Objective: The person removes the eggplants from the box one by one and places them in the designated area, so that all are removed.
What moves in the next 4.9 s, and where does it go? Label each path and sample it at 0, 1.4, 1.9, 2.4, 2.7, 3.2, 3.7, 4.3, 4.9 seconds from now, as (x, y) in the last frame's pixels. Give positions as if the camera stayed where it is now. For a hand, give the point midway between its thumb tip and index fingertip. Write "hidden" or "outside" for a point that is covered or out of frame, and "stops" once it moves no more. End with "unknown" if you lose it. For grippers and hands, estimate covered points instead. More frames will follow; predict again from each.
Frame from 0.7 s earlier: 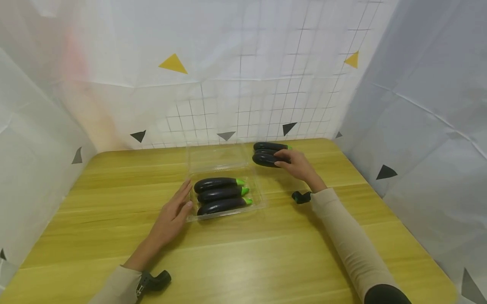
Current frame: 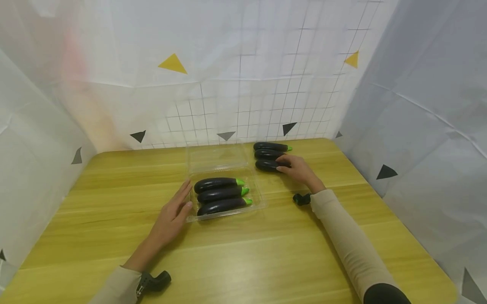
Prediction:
right hand: (282, 165) (287, 160) (286, 161) (286, 161) (287, 161) (285, 161) (272, 157) (253, 167) (238, 186)

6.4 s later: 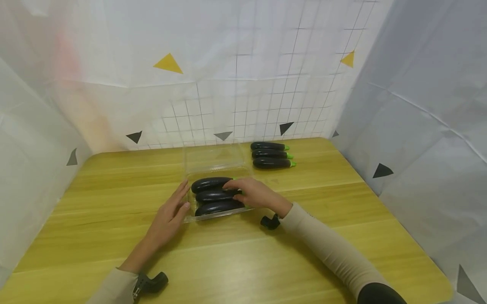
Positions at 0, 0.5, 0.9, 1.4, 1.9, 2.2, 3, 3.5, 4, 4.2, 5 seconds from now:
dark purple eggplant: (218, 195) (218, 195) (219, 191) (220, 186) (225, 180) (228, 179) (240, 175) (246, 174) (254, 171) (258, 170) (266, 166)
right hand: (233, 194) (233, 194) (234, 189) (236, 184) (241, 180) (244, 178) (256, 175) (262, 173) (270, 171) (274, 170) (283, 167)

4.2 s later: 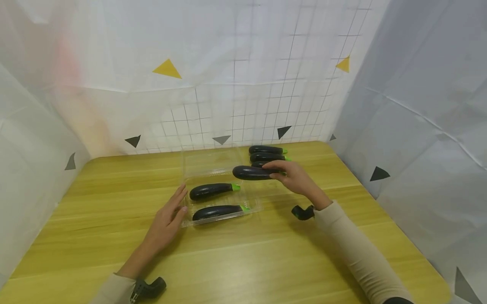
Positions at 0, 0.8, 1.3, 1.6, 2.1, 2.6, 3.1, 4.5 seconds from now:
dark purple eggplant: (256, 173) (264, 169) (269, 168) (271, 169) stops
right hand: (271, 172) (281, 170) (285, 169) (286, 169) (288, 172) (289, 173) (288, 169) (285, 162)

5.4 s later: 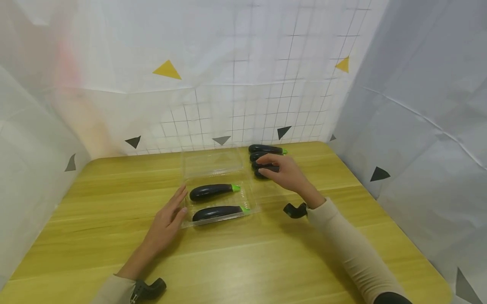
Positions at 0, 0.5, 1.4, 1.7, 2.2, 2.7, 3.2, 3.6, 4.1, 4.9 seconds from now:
right hand: (263, 167) (250, 176) (237, 191) (233, 198) (229, 201) (227, 207) (227, 206) (226, 205) stops

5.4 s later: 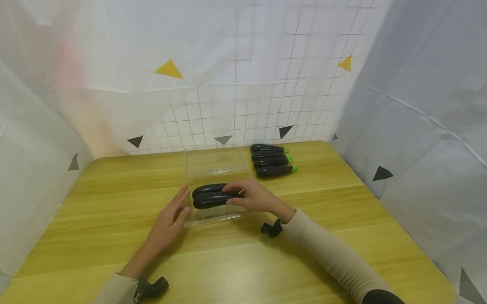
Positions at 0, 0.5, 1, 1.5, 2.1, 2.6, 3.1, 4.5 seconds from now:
dark purple eggplant: (219, 199) (223, 195) (228, 192) (234, 192) (238, 190) (243, 189) (248, 186) (265, 173)
right hand: (230, 198) (234, 194) (238, 191) (245, 191) (251, 190) (256, 190) (260, 186) (279, 174)

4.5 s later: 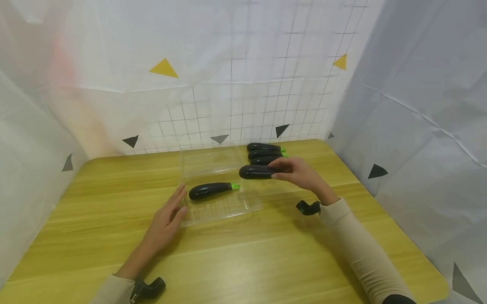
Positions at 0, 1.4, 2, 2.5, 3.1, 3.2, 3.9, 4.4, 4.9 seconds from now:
dark purple eggplant: (262, 172) (274, 173) stops
right hand: (276, 172) (287, 173) (287, 176) (287, 176) (285, 173) (286, 173) (286, 174) (286, 172) (283, 166)

